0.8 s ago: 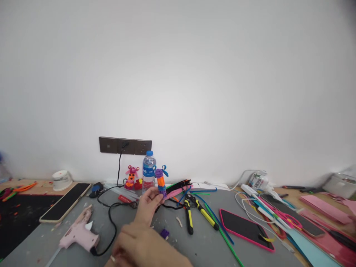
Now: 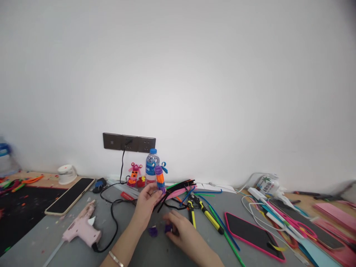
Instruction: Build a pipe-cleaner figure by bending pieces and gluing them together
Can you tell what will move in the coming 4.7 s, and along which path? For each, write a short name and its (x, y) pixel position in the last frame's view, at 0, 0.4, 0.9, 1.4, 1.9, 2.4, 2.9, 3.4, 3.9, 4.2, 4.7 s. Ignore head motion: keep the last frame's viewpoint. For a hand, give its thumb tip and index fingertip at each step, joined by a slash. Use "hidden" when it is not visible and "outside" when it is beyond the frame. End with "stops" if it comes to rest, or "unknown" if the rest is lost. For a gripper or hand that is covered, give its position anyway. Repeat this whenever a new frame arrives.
small purple pipe-cleaner coil: (169, 229) (170, 221) (171, 191) (171, 200) (170, 211) (169, 223) stops
small purple pipe-cleaner coil: (153, 232) (153, 232) (153, 232) (153, 232) (157, 230) (175, 194) (178, 194) (179, 186) (174, 188) (172, 189) (171, 189)
right hand: (173, 235)/(162, 223) (171, 223)/(166, 221) (172, 189)/(172, 192) (164, 225)/(164, 219) (159, 235)/(155, 230) (173, 196)/(171, 190) (177, 191)/(176, 191) (180, 187)/(175, 191) (176, 188)/(177, 192) (174, 190)/(176, 195) (171, 191)/(170, 190)

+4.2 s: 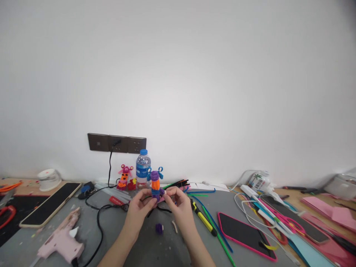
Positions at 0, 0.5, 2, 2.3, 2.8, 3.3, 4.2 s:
left hand: (157, 197)/(156, 193) (158, 198)/(154, 194) (156, 199)/(152, 198) (155, 198)/(152, 198) (158, 200)/(156, 200) stops
right hand: (164, 193)/(167, 198) (162, 195)/(161, 194) (162, 196)/(161, 194) (163, 195)/(163, 193) (165, 195)/(163, 197) stops

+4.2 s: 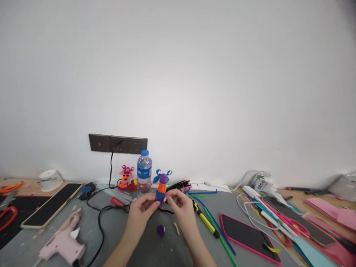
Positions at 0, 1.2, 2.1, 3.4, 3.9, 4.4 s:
orange, purple and blue pipe-cleaner figure: (162, 188) (171, 194) (174, 188) (170, 194) (160, 186) (165, 189)
left hand: (160, 202)/(157, 201) (156, 197)/(155, 196) (158, 200)/(157, 199) (163, 205)/(160, 202) (156, 197)/(154, 193) (158, 201)/(156, 197)
right hand: (166, 195)/(165, 198) (177, 190)/(177, 184) (177, 189)/(179, 179) (194, 183)/(190, 174) (203, 180)/(191, 177) (177, 191)/(179, 193)

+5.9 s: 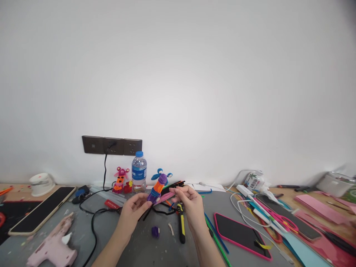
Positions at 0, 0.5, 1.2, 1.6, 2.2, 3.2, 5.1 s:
orange, purple and blue pipe-cleaner figure: (158, 188) (160, 190) (168, 200) (169, 208) (165, 202) (150, 181) (162, 190)
small purple pipe-cleaner coil: (154, 198) (155, 199) (161, 209) (159, 211) (155, 203) (148, 194) (151, 196)
left hand: (151, 201)/(150, 198) (152, 202)/(151, 198) (157, 210)/(156, 206) (156, 211)/(156, 208) (151, 203)/(152, 201) (147, 196)/(147, 201) (151, 200)/(147, 198)
right hand: (176, 188)/(176, 190) (180, 186)/(186, 200) (185, 183)/(182, 178) (194, 182)/(194, 181) (204, 182)/(202, 180) (177, 185)/(174, 183) outside/(43, 258)

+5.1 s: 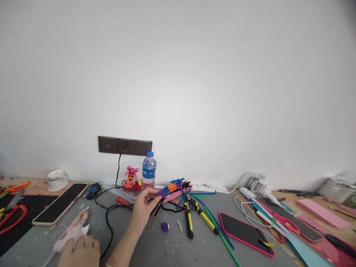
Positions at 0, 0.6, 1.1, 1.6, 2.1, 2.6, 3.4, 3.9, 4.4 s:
pink hot glue gun: (71, 234) (71, 236) (176, 185) (221, 198) (181, 203) (178, 204) (181, 202) (178, 203) (177, 205)
orange, purple and blue pipe-cleaner figure: (172, 188) (173, 193) (171, 190) (169, 186) (164, 183) stops
small purple pipe-cleaner coil: (162, 193) (164, 198) (162, 194) (160, 191) (155, 189) stops
right hand: (68, 254)/(64, 246) (83, 253)/(87, 228) (167, 204)/(156, 196) (210, 196)/(205, 197) (177, 213)/(169, 217) (174, 211)/(167, 207) (176, 208)/(168, 213) (175, 210)/(168, 210) (174, 210)/(167, 208)

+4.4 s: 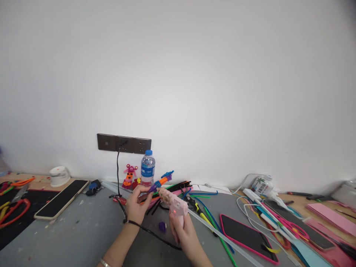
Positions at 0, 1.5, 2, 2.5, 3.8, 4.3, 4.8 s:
pink hot glue gun: (175, 205) (117, 200) (56, 236) (72, 239) stops
small purple pipe-cleaner coil: (162, 226) (162, 226) (162, 226) (162, 226) (171, 193) (173, 189) (176, 190)
right hand: (171, 211)/(165, 208) (114, 210)/(114, 200) (55, 244)/(52, 220) (105, 266)/(112, 247) (172, 190)/(174, 194) (176, 188)/(176, 189) (177, 186)/(178, 191)

